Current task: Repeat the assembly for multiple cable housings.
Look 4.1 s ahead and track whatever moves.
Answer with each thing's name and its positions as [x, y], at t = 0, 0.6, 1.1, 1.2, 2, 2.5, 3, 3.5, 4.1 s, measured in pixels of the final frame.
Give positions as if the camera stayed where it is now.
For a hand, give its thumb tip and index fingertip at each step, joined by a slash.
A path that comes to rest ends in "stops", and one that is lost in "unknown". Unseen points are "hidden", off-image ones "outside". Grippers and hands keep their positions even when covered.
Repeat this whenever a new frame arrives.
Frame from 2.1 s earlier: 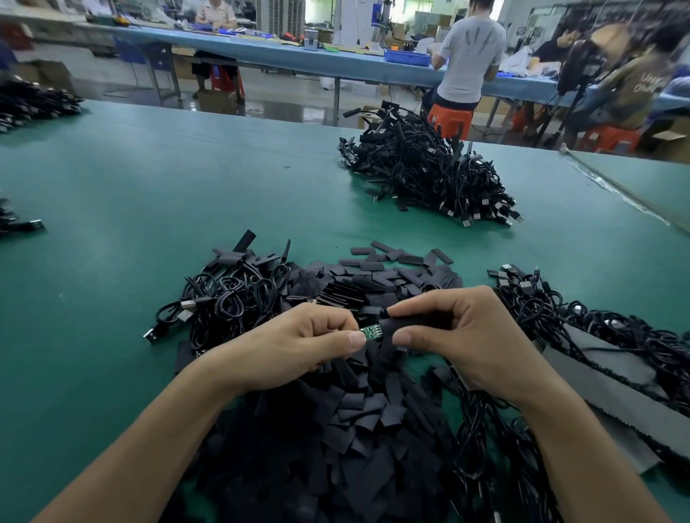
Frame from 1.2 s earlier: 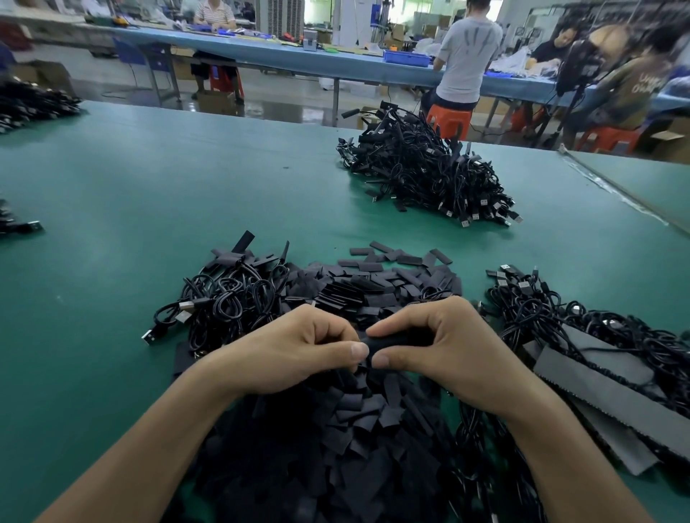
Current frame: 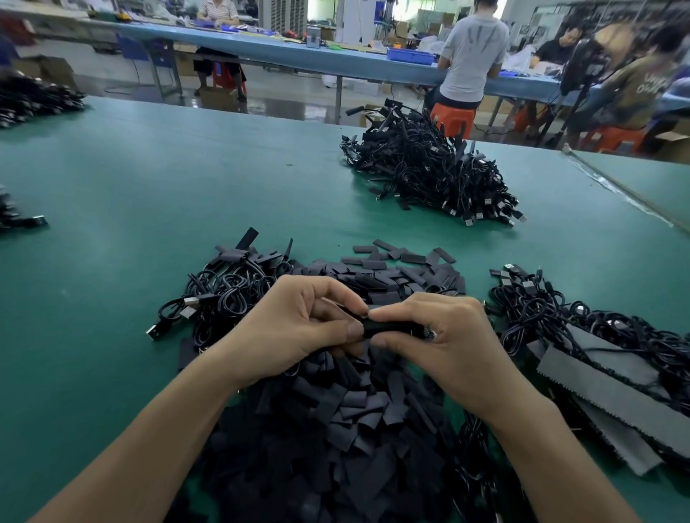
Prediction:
black USB cable with small circuit board: [351, 317] [348, 303] [280, 350] [263, 340] [247, 322] [247, 322] [247, 322] hidden hidden
black heat-shrink sleeve: [394, 328] [375, 298] [359, 231] [302, 214] hidden hidden hidden hidden hidden
circuit board strip with attached cables: hidden hidden [455, 349] [457, 360] [425, 320] [421, 337] [424, 351] [476, 318] [493, 331]
black USB cable with small circuit board: hidden hidden hidden hidden hidden hidden [387, 347] [315, 346] [315, 368]
left hand: [363, 330]/[364, 314] [355, 308]/[346, 298] [319, 256]/[328, 278] [278, 244]/[294, 251] [405, 336]/[404, 317] [396, 351]/[389, 349] [395, 339]/[393, 338] [328, 247]/[340, 232] [345, 293]/[345, 297]
right hand: [371, 338]/[368, 305] [377, 311]/[386, 274] [426, 281]/[428, 274] [412, 310]/[429, 286] [405, 330]/[408, 330] [394, 350]/[391, 348] [401, 343]/[394, 347] [480, 318]/[452, 278] [398, 383]/[396, 350]

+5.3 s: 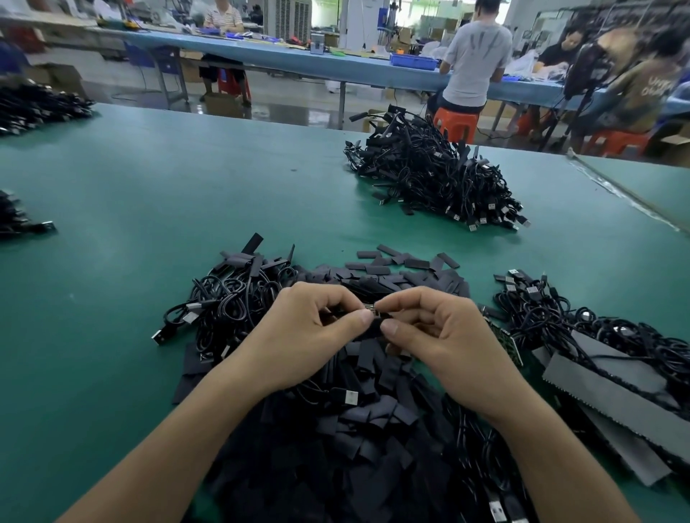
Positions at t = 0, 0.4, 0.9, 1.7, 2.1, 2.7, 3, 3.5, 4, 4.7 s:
left hand: [375, 312]/[372, 323] [369, 324]/[370, 329] [368, 314]/[370, 321] [353, 302]/[365, 305] [370, 309]/[368, 326] [369, 308]/[372, 324] [369, 310]/[372, 324] [371, 308]/[372, 322] [331, 296]/[358, 296] [367, 303]/[363, 317]
right hand: [382, 325]/[375, 311] [370, 344]/[364, 314] [372, 337]/[370, 311] [369, 335]/[382, 329] [368, 336]/[369, 312] [370, 335]/[370, 304] [368, 343]/[363, 309] [371, 336]/[369, 306] [356, 354]/[351, 310] [371, 324]/[368, 306]

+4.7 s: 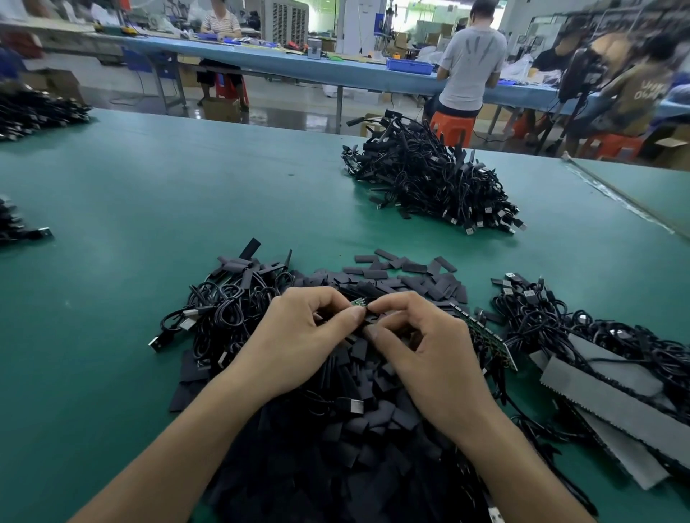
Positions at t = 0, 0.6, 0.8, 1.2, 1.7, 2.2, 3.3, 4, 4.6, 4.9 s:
circuit board strip with attached cables: [484, 338] [484, 338] [484, 338] [484, 338] [484, 338] [484, 338] [484, 338] [484, 338] [484, 338] [469, 331]
black USB cable with small circuit board: [325, 388] [324, 388] [323, 388] [322, 386] [322, 388] [323, 388] [328, 388] [330, 388] [334, 390] [305, 362]
black heat-shrink sleeve: [374, 319] [399, 315] [404, 315] [404, 319] [406, 322] [407, 329] [392, 329] [380, 311] [385, 300] [316, 236]
left hand: [364, 308]/[361, 323] [346, 315]/[348, 300] [348, 316]/[350, 309] [348, 312]/[358, 312] [350, 313]/[359, 316] [356, 323]/[365, 322] [356, 326]/[365, 333] [349, 315]/[361, 323] [365, 310]/[369, 313] [308, 261]/[298, 297]
right hand: [368, 330]/[365, 312] [379, 325]/[385, 296] [385, 325]/[389, 297] [382, 334]/[385, 308] [383, 336]/[385, 314] [383, 344]/[383, 315] [376, 338]/[374, 311] [383, 318]/[395, 289] [397, 296]/[407, 291] [414, 297]/[411, 273]

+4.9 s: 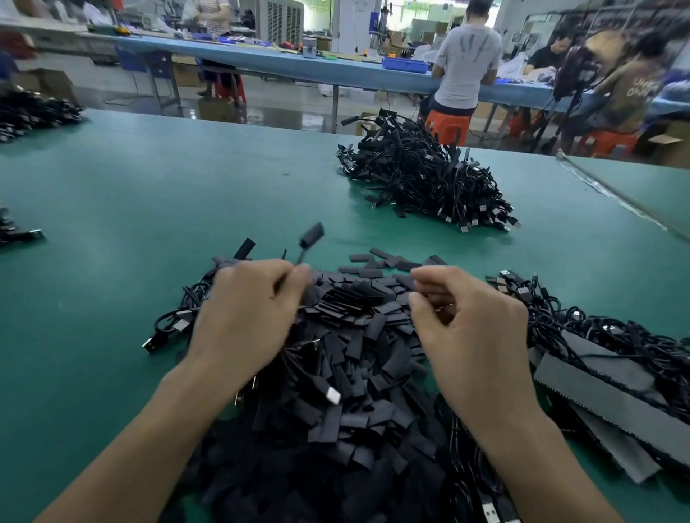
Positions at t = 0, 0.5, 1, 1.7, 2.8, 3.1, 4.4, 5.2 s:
circuit board strip with attached cables: [476, 334] [443, 319] [430, 331] [438, 356] [461, 347] [468, 344] stops
black USB cable with small circuit board: [302, 361] [271, 360] [255, 326] [255, 326] hidden hidden hidden hidden
black USB cable with small circuit board: hidden hidden hidden [412, 360] [317, 354] [311, 360] [338, 377] [340, 380]
left hand: [304, 261]/[294, 297] [286, 278]/[291, 269] [408, 346]/[397, 339] [425, 382]/[410, 368] [313, 284]/[319, 250] [302, 270]/[312, 259] [364, 317]/[363, 295] [357, 320]/[357, 298]
right hand: [410, 295]/[406, 271] [434, 319]/[433, 312] [412, 335]/[411, 326] [420, 361]/[415, 363] [382, 364]/[356, 355] [394, 371]/[382, 327] [355, 336]/[360, 303] [356, 336]/[360, 310]

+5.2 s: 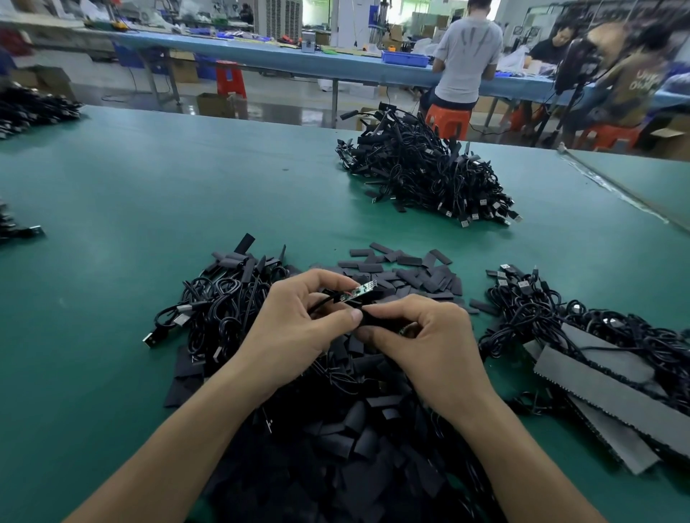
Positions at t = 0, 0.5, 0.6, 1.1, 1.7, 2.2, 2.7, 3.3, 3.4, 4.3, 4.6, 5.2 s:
black USB cable with small circuit board: [340, 374] [325, 367] [324, 367] [323, 371] [338, 384] [342, 385] [341, 384] [329, 376] [321, 372] [338, 381] [339, 380] [330, 377]
black heat-shrink sleeve: hidden hidden hidden [391, 326] [371, 310] [384, 317] [386, 320] [390, 338] hidden hidden hidden hidden
black heat-shrink sleeve: hidden hidden hidden hidden hidden hidden hidden hidden hidden [357, 311] [366, 312] [398, 301]
left hand: [356, 314]/[356, 292] [319, 275]/[334, 274] [321, 276]/[333, 270] [325, 283]/[335, 279] [347, 298]/[368, 305] [366, 307]/[367, 321] [365, 308]/[365, 325] [327, 293]/[348, 289] [315, 288]/[339, 270] [343, 299]/[352, 298] [357, 300]/[358, 310] [328, 279]/[346, 272]
right hand: [355, 330]/[359, 304] [368, 329]/[376, 298] [370, 336]/[382, 303] [384, 334]/[378, 316] [386, 304]/[394, 305] [363, 330]/[363, 301] [362, 330]/[362, 298] [360, 345]/[361, 329] [356, 353]/[362, 340] [367, 317]/[374, 314] [351, 328]/[347, 298] [376, 305]/[382, 284]

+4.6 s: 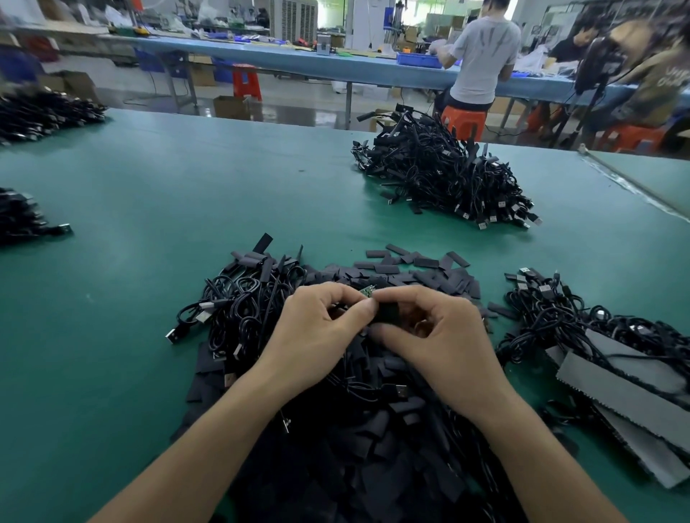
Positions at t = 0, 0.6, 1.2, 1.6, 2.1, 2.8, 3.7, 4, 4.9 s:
black USB cable with small circuit board: [358, 380] [349, 377] [354, 379] [354, 378] [355, 379] [356, 380] [354, 367] [354, 369] [276, 325]
black heat-shrink sleeve: [386, 313] [419, 302] [421, 307] [421, 312] [414, 314] [403, 315] [381, 287] [388, 285] hidden
left hand: [377, 300]/[377, 310] [348, 279]/[366, 272] [363, 304]/[380, 290] [364, 307]/[385, 294] [374, 313]/[371, 306] [365, 309]/[375, 315] [357, 290]/[368, 300] [365, 293]/[374, 299] [259, 264]/[260, 242]
right hand: [370, 328]/[367, 298] [396, 305]/[402, 284] [400, 315]/[402, 293] [399, 324]/[398, 300] [394, 322]/[394, 301] [390, 318]/[389, 300] [381, 303]/[399, 262] [398, 287]/[406, 261] [418, 337]/[423, 329]

